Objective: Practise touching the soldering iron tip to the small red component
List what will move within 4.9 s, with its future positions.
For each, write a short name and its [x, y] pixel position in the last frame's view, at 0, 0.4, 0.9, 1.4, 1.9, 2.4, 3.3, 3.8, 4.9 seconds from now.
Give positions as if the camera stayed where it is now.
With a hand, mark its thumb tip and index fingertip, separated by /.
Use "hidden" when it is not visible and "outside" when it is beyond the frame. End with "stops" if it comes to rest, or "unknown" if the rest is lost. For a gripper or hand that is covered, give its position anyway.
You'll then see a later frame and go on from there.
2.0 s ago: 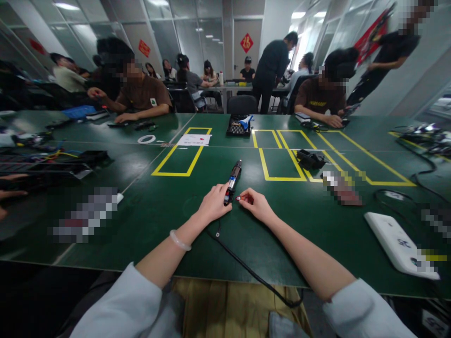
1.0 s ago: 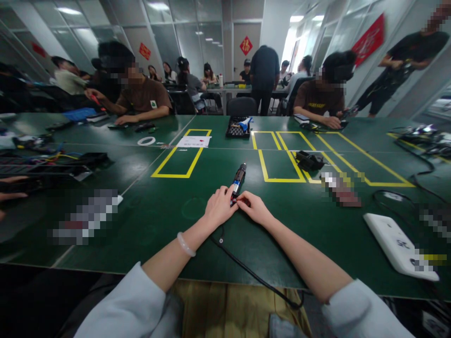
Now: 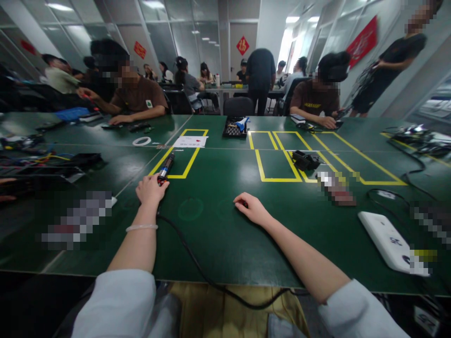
black corded soldering iron: [165, 169] [165, 168] [163, 172] [163, 172] [163, 172] [163, 172] [168, 173] [213, 179] [233, 188]
left hand: [169, 182]/[160, 175] [167, 180]/[164, 180] [228, 201]/[231, 195] [232, 205]/[235, 198] [234, 205]/[235, 202] [230, 201]/[232, 199] [177, 184]/[165, 178] [214, 198]/[210, 185] [232, 209]/[231, 194]

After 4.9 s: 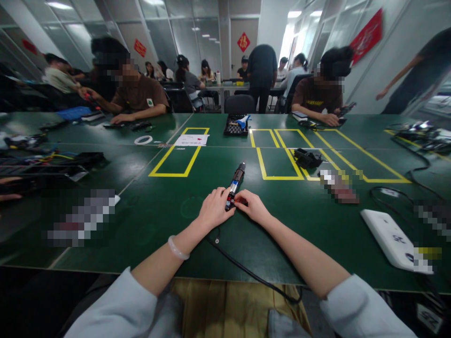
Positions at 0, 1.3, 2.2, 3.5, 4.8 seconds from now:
black corded soldering iron: [235, 185] [168, 167] [165, 170] [165, 170] [184, 169]
small red component: [232, 202] hidden [227, 190] [233, 200] [233, 202]
left hand: [234, 207]/[233, 191] [172, 179]/[164, 172] [225, 193]/[228, 188] [231, 198]/[234, 198] [190, 185]/[183, 176]

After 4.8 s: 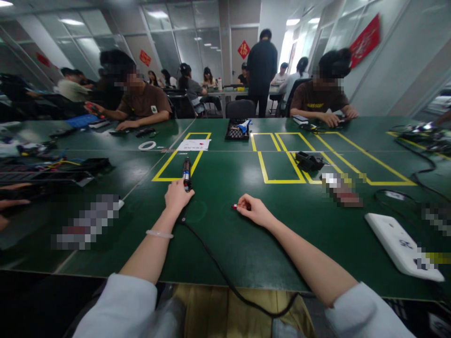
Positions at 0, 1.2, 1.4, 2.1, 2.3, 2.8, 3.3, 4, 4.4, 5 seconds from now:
black corded soldering iron: [187, 175] [241, 189] [242, 189] [204, 174] [184, 172] [168, 172] stops
left hand: [193, 190]/[186, 181] [238, 210]/[237, 193] [238, 208]/[237, 191] [204, 188]/[198, 178] [186, 185]/[179, 177] [170, 186]/[163, 181] [195, 183]/[195, 182] [238, 208]/[238, 203] [237, 208]/[237, 206] [234, 205]/[234, 203]

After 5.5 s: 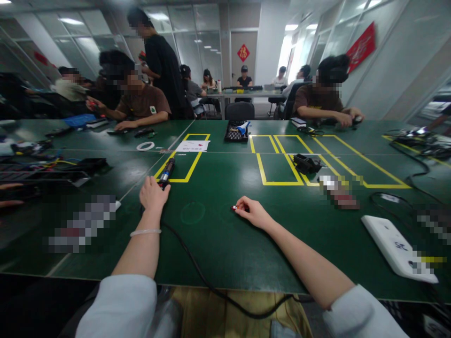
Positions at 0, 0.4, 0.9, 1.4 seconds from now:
black corded soldering iron: [165, 175] [167, 175] [194, 177] [233, 190]
left hand: [169, 184]/[156, 176] [175, 188]/[165, 180] [200, 194]/[193, 184] [230, 212]/[231, 193]

